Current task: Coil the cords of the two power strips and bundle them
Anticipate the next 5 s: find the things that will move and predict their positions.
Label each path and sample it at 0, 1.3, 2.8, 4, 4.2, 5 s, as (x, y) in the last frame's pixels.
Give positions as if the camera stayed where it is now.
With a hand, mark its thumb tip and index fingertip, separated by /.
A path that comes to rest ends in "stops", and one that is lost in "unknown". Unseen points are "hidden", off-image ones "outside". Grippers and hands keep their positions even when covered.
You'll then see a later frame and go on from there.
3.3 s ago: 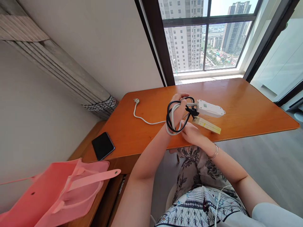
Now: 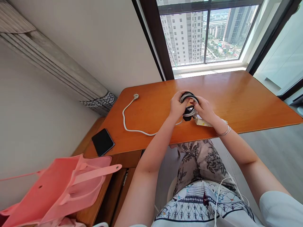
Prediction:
yellow power strip with black cord: (206, 122) (220, 121) (217, 121) (216, 118) stops
white power strip with white cord: (200, 117) (221, 117) (223, 117) (211, 110) (210, 109) (208, 111)
left hand: (188, 98)/(189, 94) (193, 100)/(189, 94) (200, 112)/(195, 91) (134, 122)/(131, 119) (141, 109)/(140, 106) (194, 93)/(199, 86)
right hand: (192, 102)/(188, 102) (196, 102)/(198, 97) (199, 92)/(195, 95) (200, 90)/(202, 95) (200, 90)/(202, 95) (199, 95)/(200, 96)

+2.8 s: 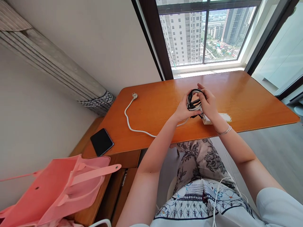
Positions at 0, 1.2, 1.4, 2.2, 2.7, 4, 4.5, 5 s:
yellow power strip with black cord: (217, 120) (216, 117) (216, 117) (215, 118) (217, 119) (229, 118) (224, 125) (224, 126)
white power strip with white cord: (223, 116) (210, 109) (210, 109) (208, 111) (211, 110) hidden (220, 123) (207, 120)
left hand: (200, 111)/(195, 91) (134, 121)/(130, 118) (141, 108)/(140, 106) (194, 93)/(199, 86) (196, 97)/(197, 96) (197, 86)/(192, 94) (191, 93)/(184, 99) (185, 91)/(181, 95)
right hand: (199, 91)/(195, 94) (200, 90)/(202, 94) (200, 90)/(201, 94) (199, 95)/(200, 96) (206, 91)/(205, 91) unknown

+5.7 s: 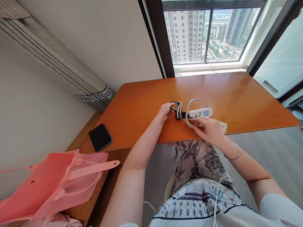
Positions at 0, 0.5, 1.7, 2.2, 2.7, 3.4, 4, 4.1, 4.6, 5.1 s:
yellow power strip with black cord: (219, 127) (209, 125) (193, 122) (160, 109) (147, 104) (122, 106) stops
white power strip with white cord: (201, 113) (199, 114) (197, 115) (169, 109) (154, 104) (131, 104) stops
left hand: (176, 103)/(172, 106) (175, 102)/(172, 105) (202, 134)/(203, 118) (178, 127)/(176, 111) (160, 116)/(161, 115) (156, 109)/(153, 101) (180, 107)/(183, 106) stops
right hand: (192, 124)/(190, 117) (193, 105)/(191, 105) (195, 109)/(193, 113) (172, 115)/(169, 114) (185, 105)/(184, 105) (188, 106)/(186, 105) (187, 112)/(185, 110) (187, 112)/(185, 110) (186, 114)/(185, 111) (187, 115)/(185, 113)

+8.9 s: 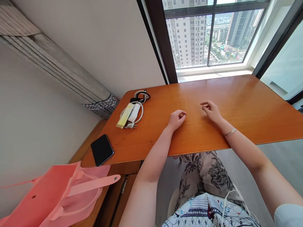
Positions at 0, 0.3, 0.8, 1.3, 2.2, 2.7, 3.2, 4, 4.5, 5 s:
yellow power strip with black cord: (125, 115) (125, 115) (125, 115) (128, 109) (145, 103) (185, 104) (179, 106) (177, 104) (171, 104) (171, 104)
white power strip with white cord: (134, 113) (134, 113) (134, 113) (135, 110) (151, 106) (187, 109) (182, 112) (181, 110) (177, 110) (175, 114)
left hand: (184, 116)/(186, 115) (184, 115)/(186, 113) (173, 109)/(172, 103) (144, 117)/(122, 108) (152, 114)/(141, 104) (182, 116)/(182, 102) (177, 118)/(176, 104) (175, 115)/(172, 102) (193, 121)/(200, 114) (187, 116)/(188, 117)
right hand: (202, 107)/(200, 105) (197, 115)/(195, 111) (197, 117)/(195, 114) (197, 117)/(195, 114) (196, 112)/(194, 108) (206, 102)/(212, 93) (203, 104)/(207, 97) (206, 104)/(206, 99) (204, 105)/(204, 100) (206, 99)/(208, 97)

